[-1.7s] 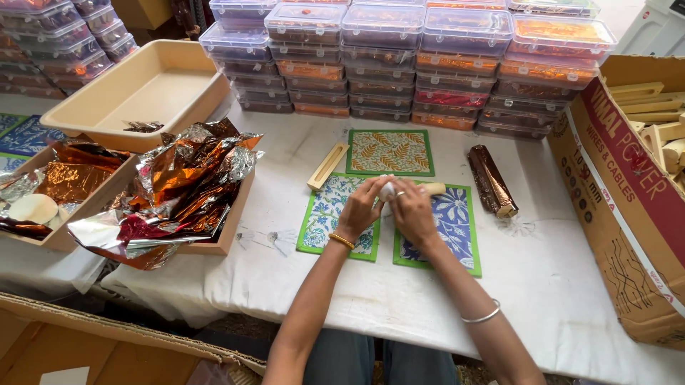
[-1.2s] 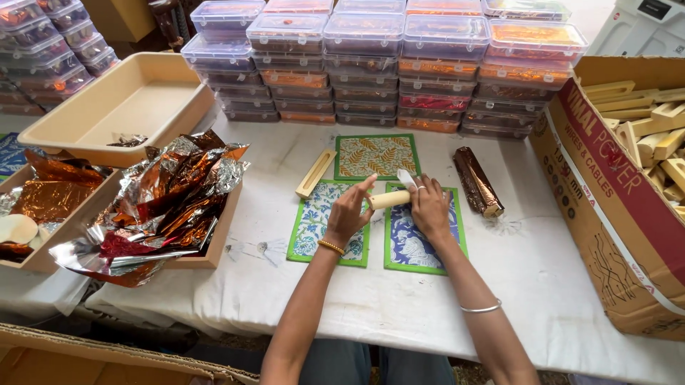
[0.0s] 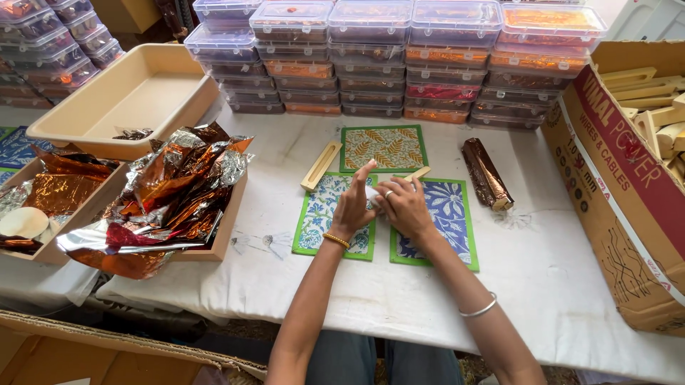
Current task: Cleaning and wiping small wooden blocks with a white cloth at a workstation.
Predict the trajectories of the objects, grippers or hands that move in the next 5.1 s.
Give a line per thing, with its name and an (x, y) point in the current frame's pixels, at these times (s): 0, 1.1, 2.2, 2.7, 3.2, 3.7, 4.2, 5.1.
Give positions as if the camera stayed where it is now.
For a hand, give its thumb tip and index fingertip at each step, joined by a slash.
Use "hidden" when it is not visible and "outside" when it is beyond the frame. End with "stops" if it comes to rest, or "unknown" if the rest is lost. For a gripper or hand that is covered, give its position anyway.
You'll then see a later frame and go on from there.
white cloth: (376, 197) (377, 187) (423, 187) (386, 191) (410, 189) (396, 192) (387, 197) (408, 190)
left hand: (376, 199)/(370, 164) (358, 173)/(382, 184) (379, 196)/(384, 184) (376, 190)/(380, 183) (382, 192)/(379, 178) (387, 206)/(383, 178) stops
right hand: (378, 197)/(377, 188) (387, 196)/(379, 173) (428, 188)/(422, 177) (395, 191)/(390, 178) (421, 187)/(414, 174) (408, 188)/(402, 186) (394, 199)/(389, 194) (421, 187)/(416, 188)

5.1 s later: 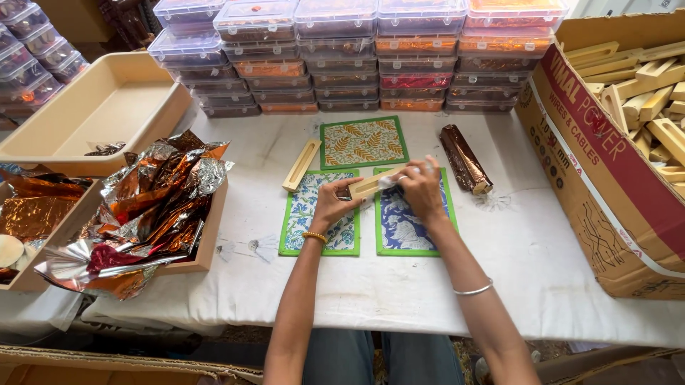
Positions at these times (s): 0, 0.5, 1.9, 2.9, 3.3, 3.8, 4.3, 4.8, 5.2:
white cloth: (387, 182) (357, 194) (397, 165) (368, 176) (371, 174) (346, 184) (371, 178) (412, 150) (419, 148)
left hand: (363, 201)/(362, 177) (366, 203)/(363, 178) (369, 205)/(357, 168) (362, 197)/(358, 174) (358, 183)/(359, 199) (359, 191)/(353, 166) (361, 190)/(360, 181) (351, 186)/(353, 173) (357, 188)/(357, 171)
right hand: (399, 178)/(395, 179) (370, 196)/(364, 191) (408, 168)/(414, 155) (378, 181)/(373, 168) (381, 177)/(378, 163) (361, 191)/(354, 175) (379, 184)/(374, 166) (412, 159)/(418, 144) (418, 156)/(416, 152)

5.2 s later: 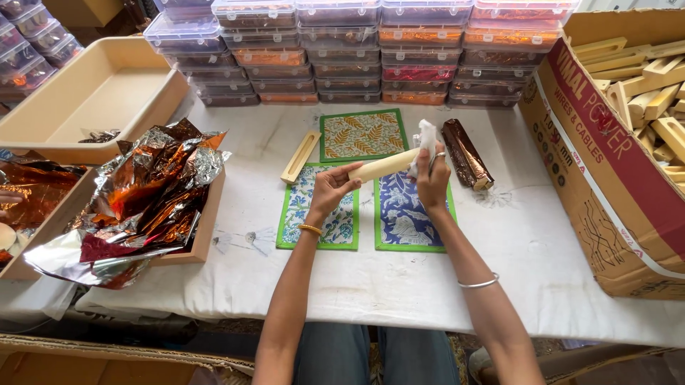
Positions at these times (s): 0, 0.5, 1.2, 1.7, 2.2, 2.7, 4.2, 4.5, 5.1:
slotted wooden block: (385, 166) (387, 169) (389, 168) (365, 143) (392, 177) (389, 164) (417, 178) (406, 183) (411, 187)
white cloth: (425, 141) (423, 142) (421, 154) (406, 162) (403, 161) (391, 163) (457, 163) (445, 165) (457, 163)
left hand: (360, 180)/(361, 163) (362, 178)/(364, 168) (372, 183)/(362, 158) (346, 162)/(364, 173) (380, 191)/(374, 202) (374, 184)/(373, 195) (400, 208)/(379, 176) (395, 207)/(382, 181) (396, 206)/(382, 197)
right hand: (424, 149)/(421, 145) (424, 148)/(425, 136) (431, 147)/(411, 164) (423, 151)/(394, 144) (399, 158)/(386, 160) (383, 164)/(373, 164) (461, 149)/(448, 153) (441, 153)/(430, 157) (454, 149)/(444, 156)

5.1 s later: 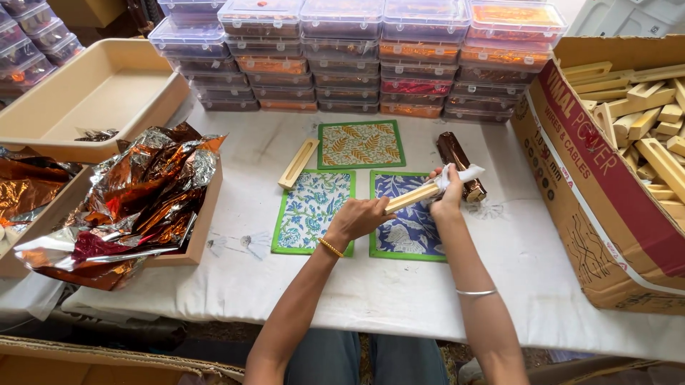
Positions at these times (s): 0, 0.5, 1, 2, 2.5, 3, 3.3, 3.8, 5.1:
slotted wooden block: (410, 198) (395, 198) (402, 184) (400, 194) (413, 173) (404, 195) (409, 161) (366, 187) (354, 181)
white cloth: (455, 176) (412, 180) (407, 177) (415, 176) (413, 173) (444, 178) (399, 175) (372, 191) (390, 179)
left hand: (395, 216)/(381, 207) (389, 211)/(374, 203) (390, 216)/(371, 206) (392, 213)/(378, 208) (384, 196)/(390, 221) (382, 200)/(382, 224) (379, 202)/(368, 201) (359, 176)/(357, 182) (329, 166)/(330, 172)
right hand: (452, 163)/(442, 169) (402, 169)/(398, 175) (399, 169)/(396, 172) (403, 166)/(400, 172) (410, 161)/(401, 169) (454, 161)/(435, 167) (387, 166)/(380, 177) (384, 179)/(386, 176) (375, 181)/(385, 169)

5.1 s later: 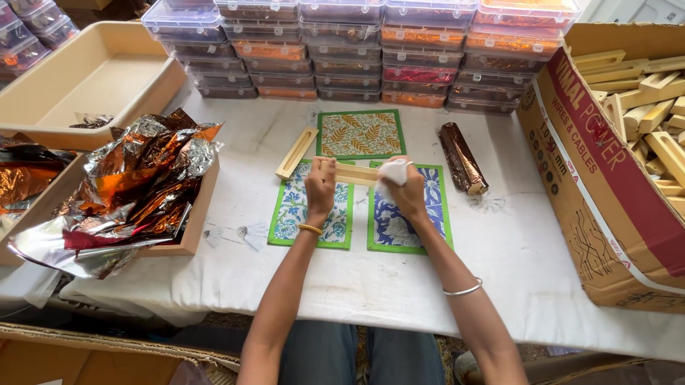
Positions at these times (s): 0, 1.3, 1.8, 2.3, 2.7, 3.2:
slotted wooden block: (355, 174) (351, 172) (415, 141) (434, 139) (382, 152) (364, 179)
slotted wooden block: (296, 152) (298, 150) (279, 126) (369, 179) (363, 183) (361, 188)
white cloth: (393, 173) (416, 155) stops
left hand: (331, 158)/(331, 165) (312, 154)/(310, 154) (283, 152)/(270, 153) (338, 176)/(332, 167) (340, 192)/(337, 169) (338, 190)/(332, 163)
right hand: (378, 174)/(388, 162) (371, 191)/(379, 176) (413, 156)/(400, 168) (420, 156)/(425, 155) (388, 171)/(397, 157) (375, 191)/(378, 169)

